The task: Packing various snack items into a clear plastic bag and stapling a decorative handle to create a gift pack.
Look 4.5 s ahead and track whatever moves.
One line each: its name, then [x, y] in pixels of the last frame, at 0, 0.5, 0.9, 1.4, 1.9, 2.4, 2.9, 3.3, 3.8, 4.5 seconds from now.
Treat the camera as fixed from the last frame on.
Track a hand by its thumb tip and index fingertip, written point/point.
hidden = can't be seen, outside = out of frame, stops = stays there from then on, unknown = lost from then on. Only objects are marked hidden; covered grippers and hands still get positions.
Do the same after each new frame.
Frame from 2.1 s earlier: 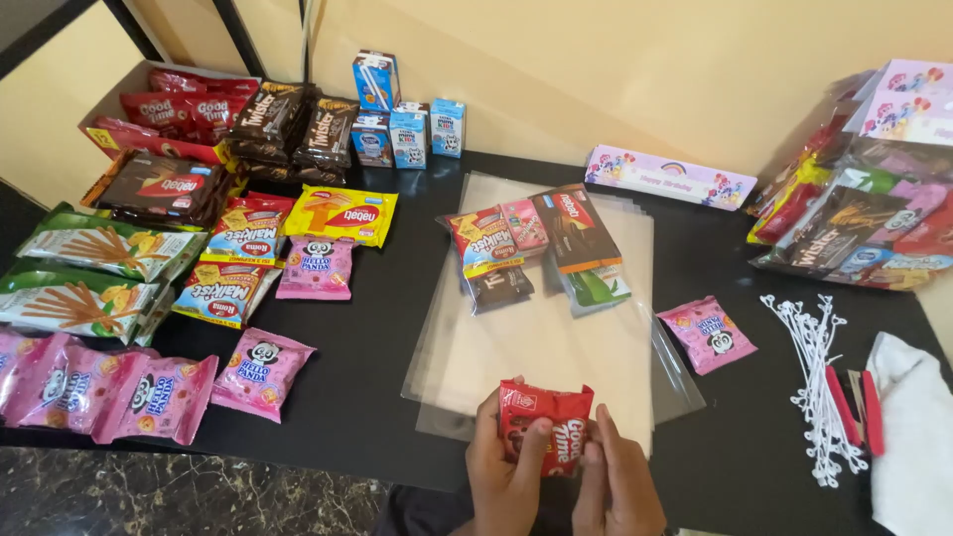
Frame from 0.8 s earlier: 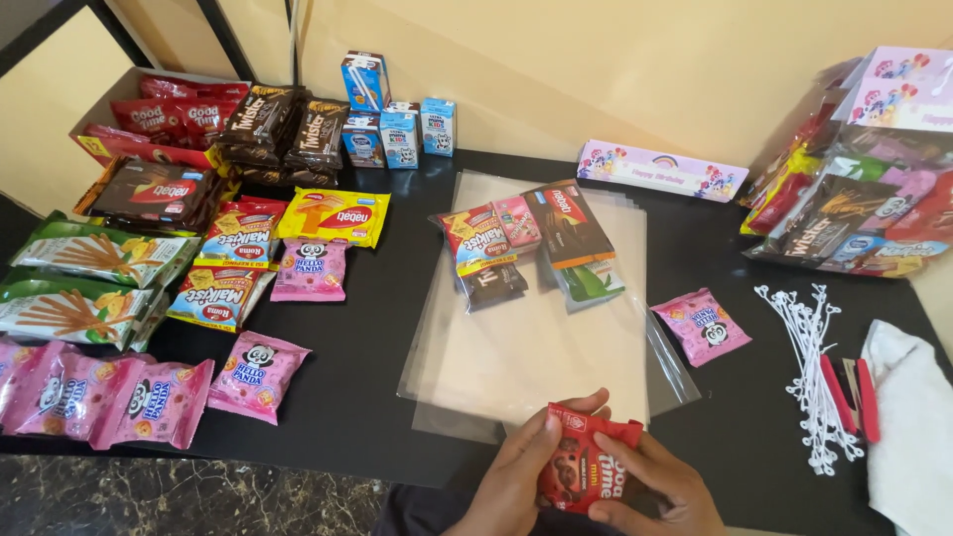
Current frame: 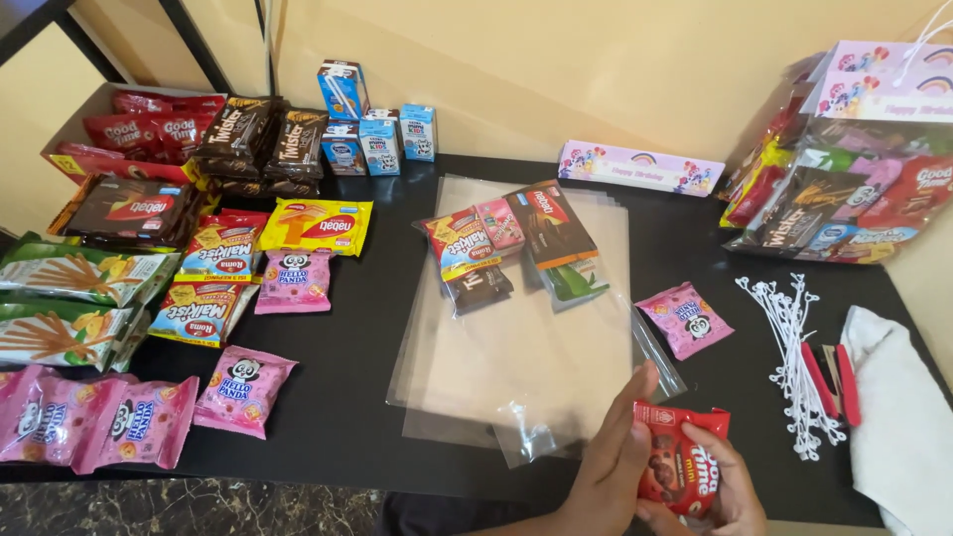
red Good Time cookie packet: [681, 459] [671, 455] [674, 448] [653, 454] [676, 471] [627, 458] [555, 342] [528, 296] [520, 299] [509, 304]
left hand: [642, 428]/[656, 379] [633, 424]/[625, 362] [621, 448]/[622, 405] [622, 436]/[614, 423] [606, 438]/[605, 392] [581, 418]/[588, 400] stops
right hand: [633, 509]/[684, 428] [625, 494]/[678, 423] [619, 483]/[677, 419] [614, 502]/[649, 424] [646, 526]/[668, 441] [607, 493]/[613, 430] [546, 362]/[557, 325] [508, 320]/[518, 281] [502, 326]/[507, 280] [506, 291]/[508, 276]

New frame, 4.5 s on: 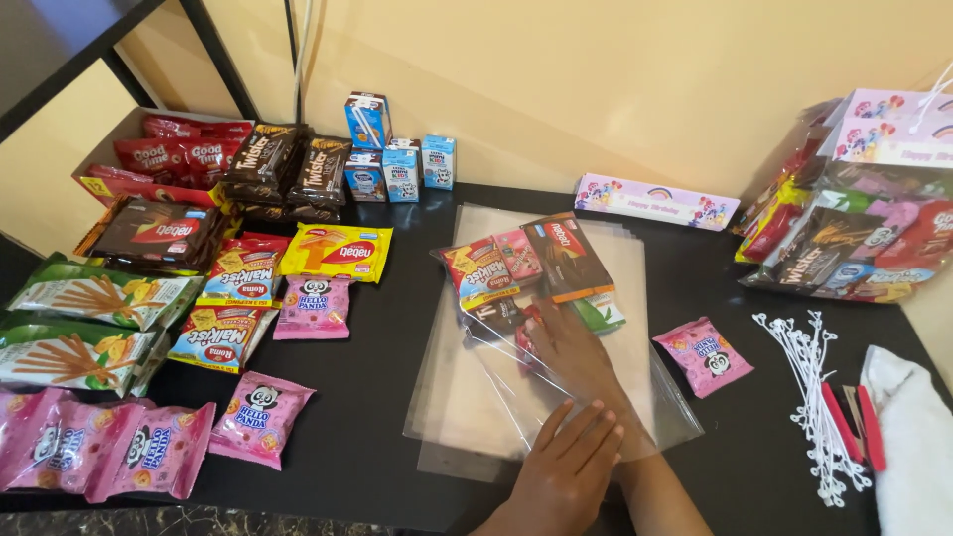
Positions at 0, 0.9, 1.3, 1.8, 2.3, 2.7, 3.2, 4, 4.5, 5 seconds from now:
red Good Time cookie packet: [533, 333] [539, 329] [538, 323] [536, 318] stops
left hand: [613, 452]/[622, 434] [612, 453]/[620, 437] [608, 450]/[620, 438] [611, 452]/[620, 438] [609, 452]/[619, 438] [603, 457]/[619, 441] [610, 462]/[620, 442] [601, 531]/[603, 456] [593, 527]/[599, 461] [586, 508]/[599, 458]
right hand: [532, 320]/[531, 305] [508, 358]/[554, 308] [528, 331]/[553, 303] [519, 340]/[545, 311] [511, 350]/[536, 304] [504, 358]/[529, 307] [519, 365]/[541, 319] [527, 378]/[545, 327] [521, 383]/[535, 334] [527, 383]/[536, 338]

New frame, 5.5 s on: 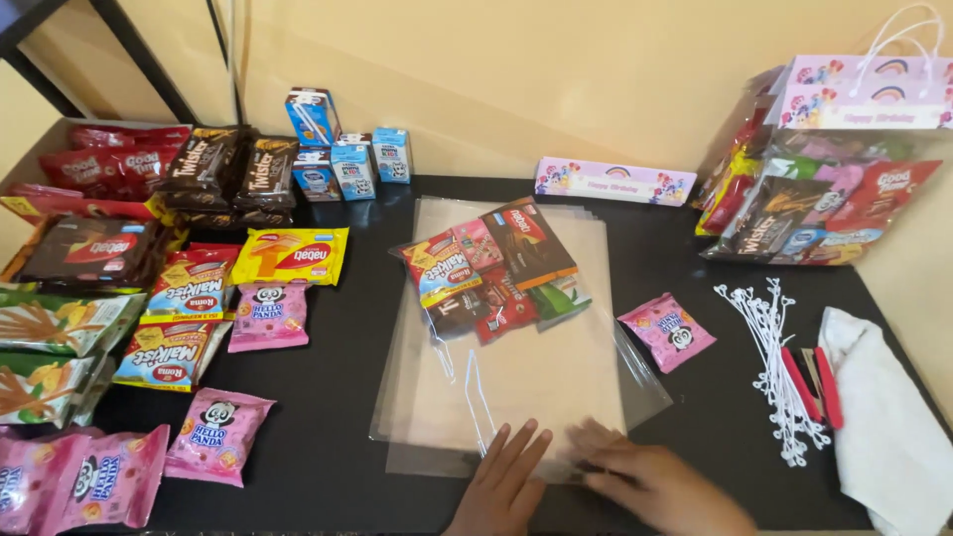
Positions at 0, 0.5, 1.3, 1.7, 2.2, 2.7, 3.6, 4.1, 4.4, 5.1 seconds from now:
pink Hello Panda packet: [667, 331] [665, 331] [637, 518] [594, 466] [638, 484] [620, 484] [495, 379] [471, 365] stops
left hand: [543, 487]/[534, 494] [571, 534]/[563, 465] [548, 484]/[558, 452] [545, 482]/[561, 457] [561, 502]/[564, 454] [516, 482]/[566, 447] [560, 504]/[566, 457] [556, 503]/[558, 458] stops
right hand: [587, 484]/[563, 456] [674, 329]/[721, 315] outside/[631, 503] [625, 465]/[606, 427] [673, 474]/[635, 448] [650, 481]/[625, 450] [521, 419]/[529, 382] [494, 375]/[488, 338] [483, 365]/[480, 332] [465, 375]/[470, 341]

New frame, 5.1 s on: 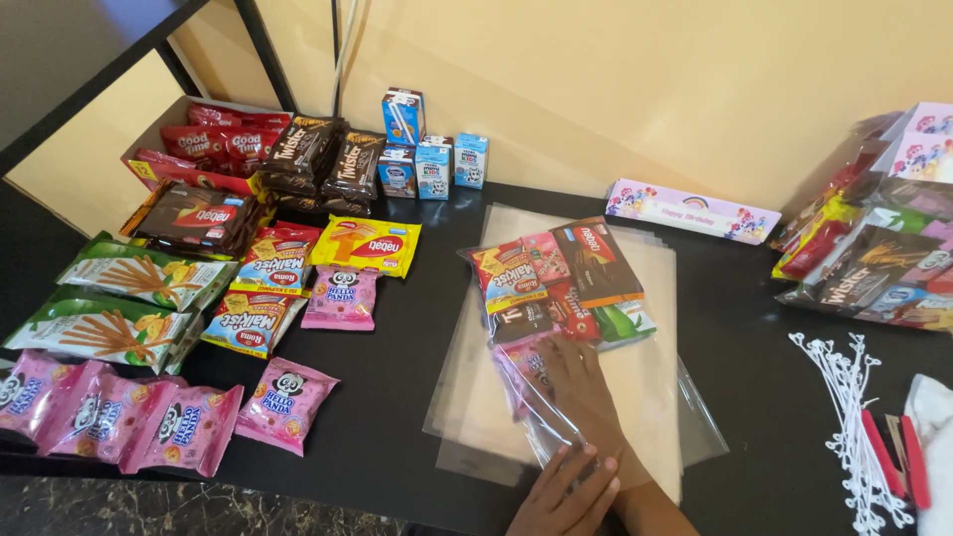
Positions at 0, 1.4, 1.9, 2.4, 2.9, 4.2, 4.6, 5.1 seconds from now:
pink Hello Panda packet: [529, 372] [524, 365] [521, 361] [524, 361] [518, 359] [518, 354] [521, 353] [526, 350]
left hand: [614, 524]/[618, 481] outside/[618, 485] outside/[616, 484] [608, 528]/[613, 486] [606, 521]/[613, 484] [606, 535]/[611, 487] [608, 531]/[612, 485] outside/[601, 503]
right hand: [523, 384]/[532, 351] [520, 388]/[531, 344] [516, 387]/[532, 337] [530, 385]/[531, 339] [528, 391]/[527, 347] [528, 405]/[532, 359] [528, 406]/[530, 359] [609, 481]/[598, 423]

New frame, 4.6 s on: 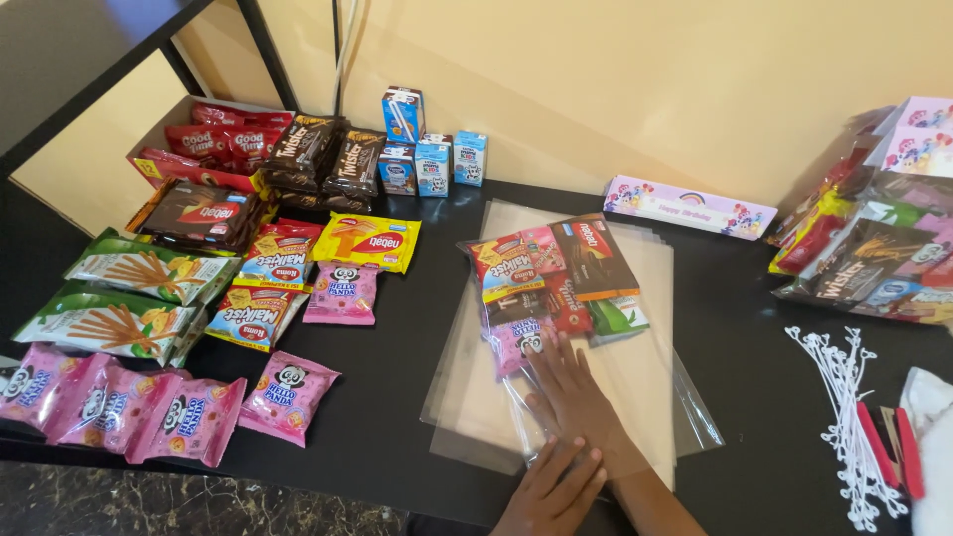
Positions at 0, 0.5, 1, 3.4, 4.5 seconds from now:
left hand: [603, 518]/[607, 473] [589, 523]/[596, 491] [572, 385]/[582, 344] [772, 484]/[673, 378] [552, 422]/[569, 383]
right hand: [526, 399]/[528, 352] [605, 471]/[595, 415] [660, 401]/[654, 371] [600, 385]/[602, 343] [602, 402]/[603, 354]

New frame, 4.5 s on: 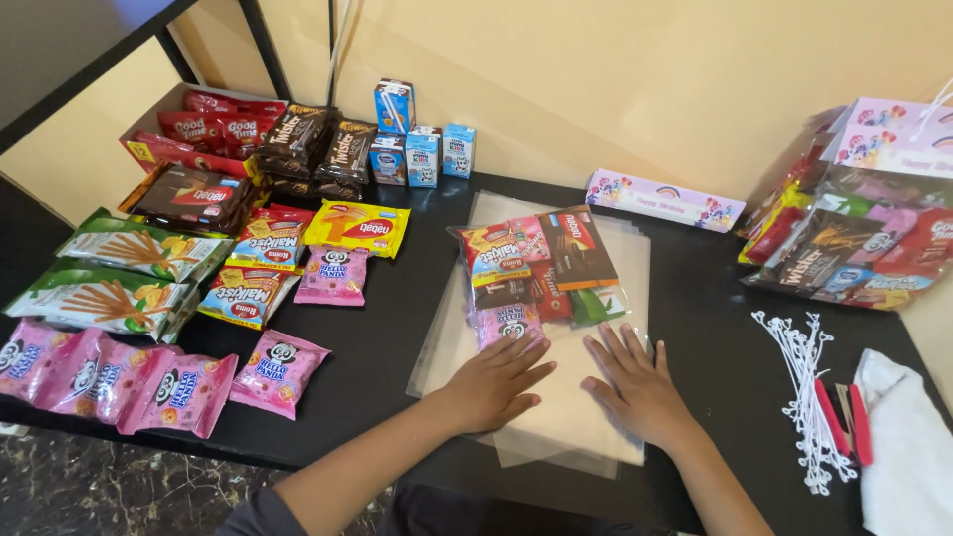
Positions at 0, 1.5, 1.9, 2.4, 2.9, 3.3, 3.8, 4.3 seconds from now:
red Good Time cookie packet: [548, 293] [548, 293] [549, 285] [542, 234] [553, 309] [555, 307] [552, 306] [543, 308]
pink Hello Panda packet: [508, 326] [508, 326] [508, 301] [485, 186] [481, 256] [495, 268] [488, 275] [485, 264]
clear plastic bag with snacks: [551, 337] [555, 331] [554, 323] [559, 238] [553, 308] [555, 312] [560, 306] [555, 298]
left hand: [538, 398]/[554, 363] [497, 365]/[471, 346] [477, 334]/[463, 326] [443, 161]/[414, 165] [438, 211]/[403, 213] [454, 259]/[429, 215] [449, 232]/[459, 212] [451, 203]/[459, 209]
right hand: [584, 379]/[586, 335] [643, 337]/[633, 330] [656, 323]/[647, 311] [707, 187]/[702, 171] [720, 316]/[705, 295] [710, 329]/[705, 298] [715, 296]/[724, 263] [723, 285]/[732, 265]

